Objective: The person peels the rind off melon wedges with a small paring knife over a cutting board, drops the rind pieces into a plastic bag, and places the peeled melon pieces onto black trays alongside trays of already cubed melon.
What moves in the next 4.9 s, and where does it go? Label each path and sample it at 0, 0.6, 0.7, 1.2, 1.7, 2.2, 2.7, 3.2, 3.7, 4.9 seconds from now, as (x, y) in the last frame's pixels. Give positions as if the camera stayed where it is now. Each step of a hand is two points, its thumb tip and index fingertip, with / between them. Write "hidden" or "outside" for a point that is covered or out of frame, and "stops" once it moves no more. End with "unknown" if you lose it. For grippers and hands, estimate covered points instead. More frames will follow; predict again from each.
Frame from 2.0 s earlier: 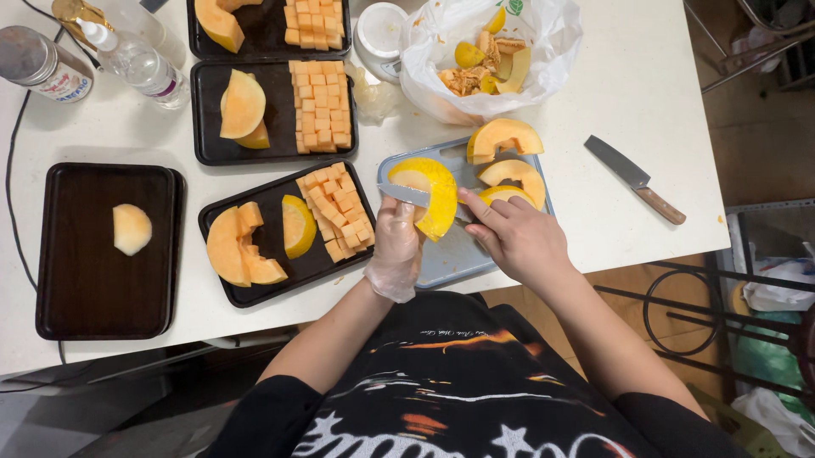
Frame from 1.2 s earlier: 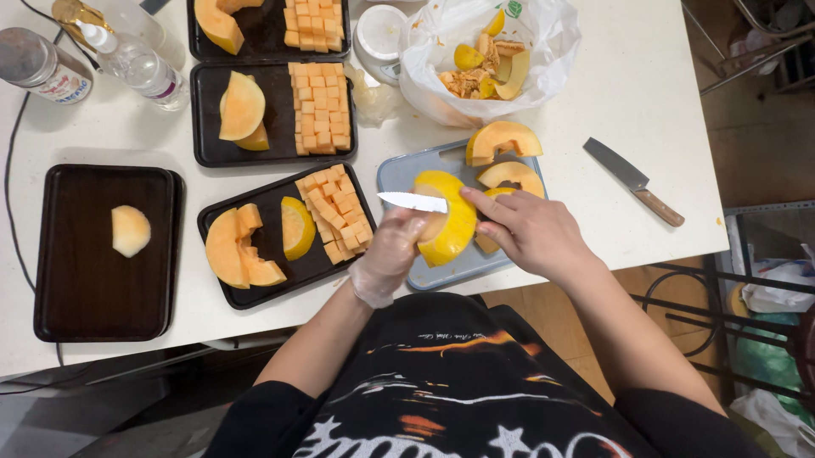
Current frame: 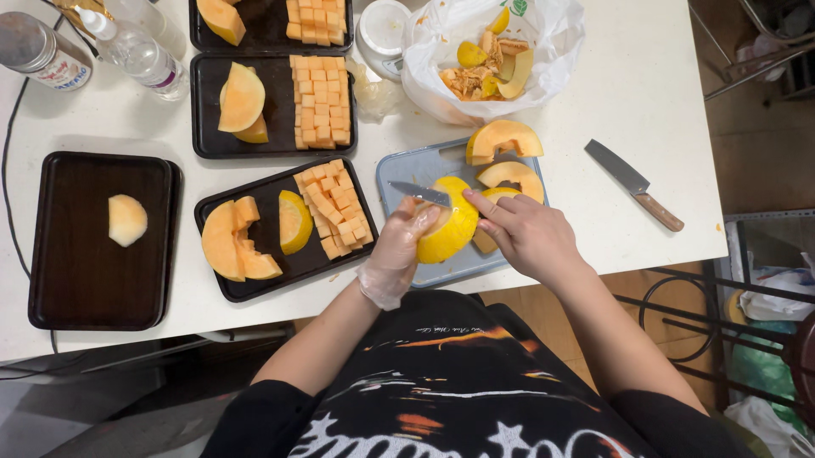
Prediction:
black-handled paring knife: (439, 198) (452, 203) (457, 202) (486, 191) (511, 92) (532, 71) (574, 88) (536, 182) (507, 195) (418, 214)
small melon wedge: (441, 219) (458, 215) (462, 215) (492, 202) (490, 127) (500, 74) (471, 104) (493, 184) (403, 207) (99, 266)
yellow melon rind strip: (455, 234) (459, 237) (459, 239) (474, 244) (467, 194) (478, 139) (500, 61) stops
left hand: (433, 210)/(440, 207) (443, 215)/(452, 205) (447, 219)/(457, 206) (468, 211)/(475, 203) (456, 152)/(462, 144) (464, 107)/(458, 100) (437, 134)/(428, 118) (465, 204)/(445, 172) (374, 197)/(415, 195) (132, 249)/(113, 237)
right hand: (478, 226)/(466, 193) (498, 228)/(486, 188) (503, 227)/(488, 189) (532, 216)/(514, 182) (546, 121)/(531, 98) (511, 107)/(506, 107) (551, 115)/(545, 107) (527, 211)/(515, 205) (495, 220)/(487, 218) (403, 237)/(400, 232)

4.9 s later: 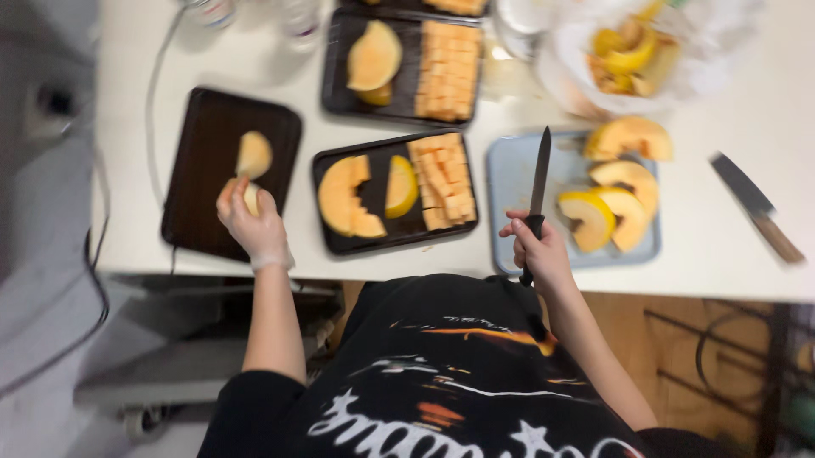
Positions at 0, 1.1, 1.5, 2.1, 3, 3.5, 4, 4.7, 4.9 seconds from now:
black-handled paring knife: (537, 201) (710, 225) (760, 187) (771, 170) (791, 140) (773, 224) (783, 224) (786, 217) (765, 211)
small melon wedge: (252, 200) (329, 216) stops
curved melon wedge: (588, 216) (628, 221) (668, 194) (644, 167) (713, 197) (668, 191) (680, 189) (690, 183) (707, 190)
yellow melon rind strip: hidden hidden hidden hidden hidden hidden hidden (729, 188) (752, 200)
left hand: (262, 190)/(247, 175) (629, 230)/(631, 195) (643, 193)/(645, 189) (656, 161)/(678, 164) (726, 235)/(733, 173) (679, 205)/(678, 174) (689, 210)/(700, 176) (709, 204)/(720, 169) (727, 211)/(743, 170)
right hand: (518, 222)/(512, 216) (684, 249)/(674, 239) (712, 220)/(707, 215) (747, 224)/(737, 196) (757, 194)/(757, 196) (798, 251)/(805, 203) (807, 249)/outside (810, 242)/(811, 196) (807, 239)/(808, 193)

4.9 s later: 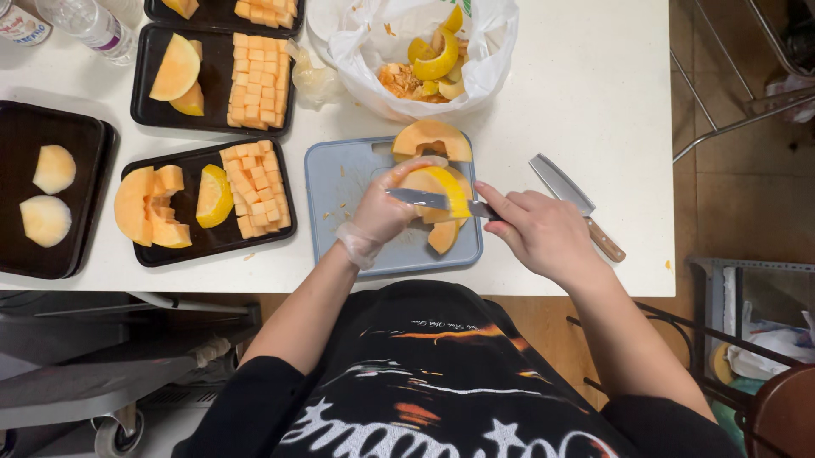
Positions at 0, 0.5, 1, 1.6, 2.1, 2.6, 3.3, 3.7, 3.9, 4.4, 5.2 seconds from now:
black-handled paring knife: (446, 202) (444, 207) (445, 209) (447, 202) (444, 191) (447, 185) (458, 175) (447, 184) (448, 180) (447, 180) (409, 153)
curved melon wedge: (430, 186) (438, 210) (435, 218) (442, 215) (438, 175) (433, 169) (451, 206) (443, 200) (447, 201) (441, 215) (405, 189)
yellow melon rind strip: (453, 193) (462, 213) (457, 220) (468, 224) (459, 194) (463, 200) (479, 205) (460, 202) (465, 203) (465, 210) (429, 184)
left hand: (432, 205)/(441, 165) (432, 216)/(449, 179) (419, 218)/(449, 181) (423, 215)/(431, 147) (438, 186)/(451, 169) (439, 188)/(449, 175) (450, 195)/(463, 190) (441, 184)/(452, 171) (450, 193)/(460, 182) (446, 198)/(457, 204) (414, 183)/(428, 187)
right hand: (485, 229)/(478, 183) (484, 231)/(471, 189) (482, 229)/(467, 191) (483, 224)/(470, 192) (479, 217)/(475, 178) (480, 214)/(474, 173) (494, 204)/(484, 166) (483, 212)/(478, 170) (490, 213)/(481, 169) (493, 208)/(480, 170) (447, 173)/(426, 142)

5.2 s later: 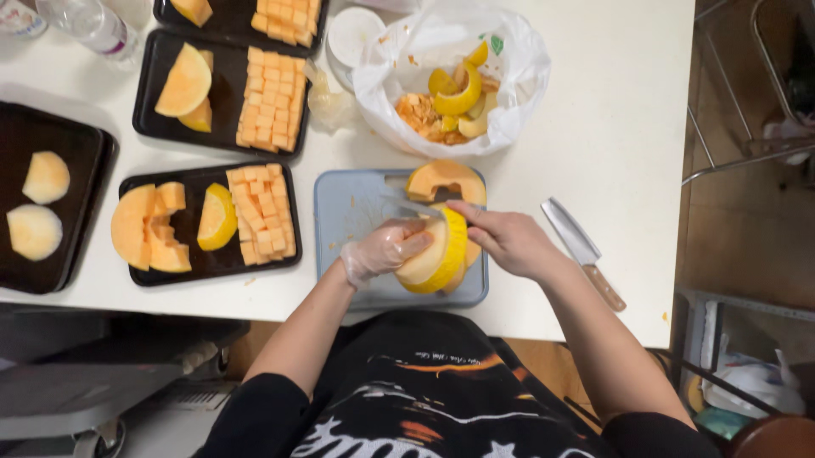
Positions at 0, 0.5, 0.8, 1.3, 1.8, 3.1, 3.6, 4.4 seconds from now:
black-handled paring knife: (430, 211) (483, 120) (485, 101) (453, 216) (334, 226) (502, 292) (519, 270) (444, 226)
curved melon wedge: (427, 254) (380, 174) (374, 191) (333, 232) (19, 234) outside stops
curved melon wedge: hidden (442, 251) (442, 251) (442, 251) (442, 251) (440, 264) (437, 245) (383, 252)
yellow melon rind strip: (452, 254) (459, 91) (392, 93) stops
left hand: (431, 239)/(444, 240) (375, 154)/(399, 166) (362, 170)/(380, 179) (343, 247)/(343, 215) (16, 236)/(38, 229) (420, 266)/(441, 235) (438, 256)/(436, 228) (367, 301)/(363, 215)
right hand: (468, 235)/(448, 202) (487, 121)/(479, 147) (497, 114)/(513, 88) (470, 251)/(463, 232) (351, 256)/(351, 242) (508, 305)/(485, 287) (518, 287)/(500, 279) (420, 254)/(420, 249)

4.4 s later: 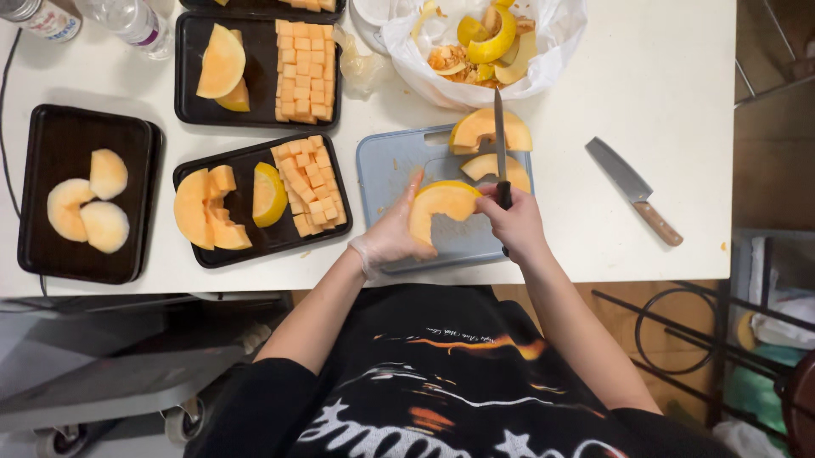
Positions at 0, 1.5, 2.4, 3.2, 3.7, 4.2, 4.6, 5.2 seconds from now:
black-handled paring knife: (502, 168) (417, 203) (430, 205) (416, 206) (419, 208) (425, 184) (413, 203) (417, 201)
curved melon wedge: (441, 204) (405, 193) (398, 189) (412, 204) (424, 215) (432, 182) (427, 199) (429, 217)
left hand: (434, 251)/(419, 166) (393, 214)/(405, 179) (385, 210)/(405, 173) (395, 224)/(421, 185) (401, 232)/(436, 191) (401, 168)/(413, 157) (425, 205)/(433, 171) (422, 215)/(435, 188)
right hand: (480, 200)/(478, 196) (436, 226)/(431, 183) (451, 225)/(438, 185) (451, 228)/(439, 191) (462, 234)/(438, 190) (460, 216)/(456, 176) (453, 233)/(444, 191) (464, 232)/(454, 190)

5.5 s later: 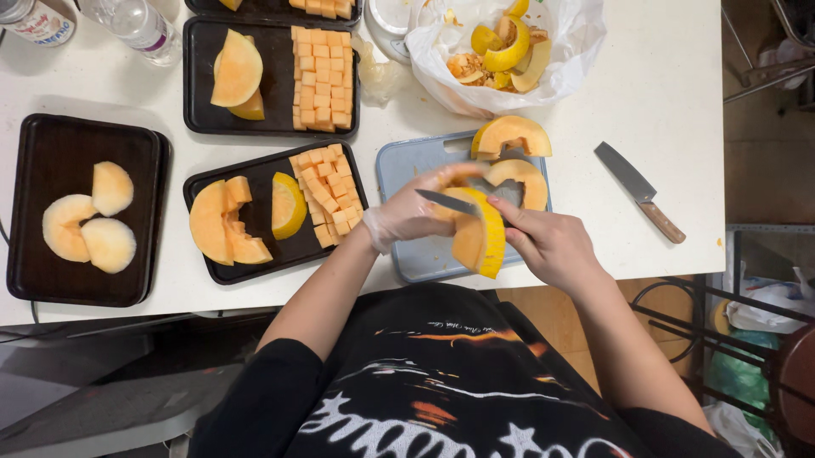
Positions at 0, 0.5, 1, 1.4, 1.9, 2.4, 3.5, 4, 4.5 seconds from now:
black-handled paring knife: (462, 206) (459, 191) (493, 200) (477, 180) (466, 191) (469, 189) (480, 200) (529, 168) (568, 147)
curved melon wedge: (474, 229) (462, 185) (456, 176) (481, 208) (470, 196) (468, 208) (483, 214) (522, 201) (547, 189)
left hand: (460, 227)/(478, 175) (459, 173)/(482, 181) (462, 184)/(481, 196) (477, 208)/(492, 217) (463, 182)/(471, 182) (462, 195)/(478, 202) (480, 188)/(484, 204) (515, 182)/(516, 195) (565, 191)/(558, 186)
right hand: (505, 233)/(491, 197) (494, 223)/(494, 185) (511, 225)/(513, 178) (515, 215)/(513, 169) (501, 223)/(500, 181) (510, 226)/(507, 183) (513, 236)/(514, 192) (574, 201)/(569, 160) (592, 167)/(578, 134)

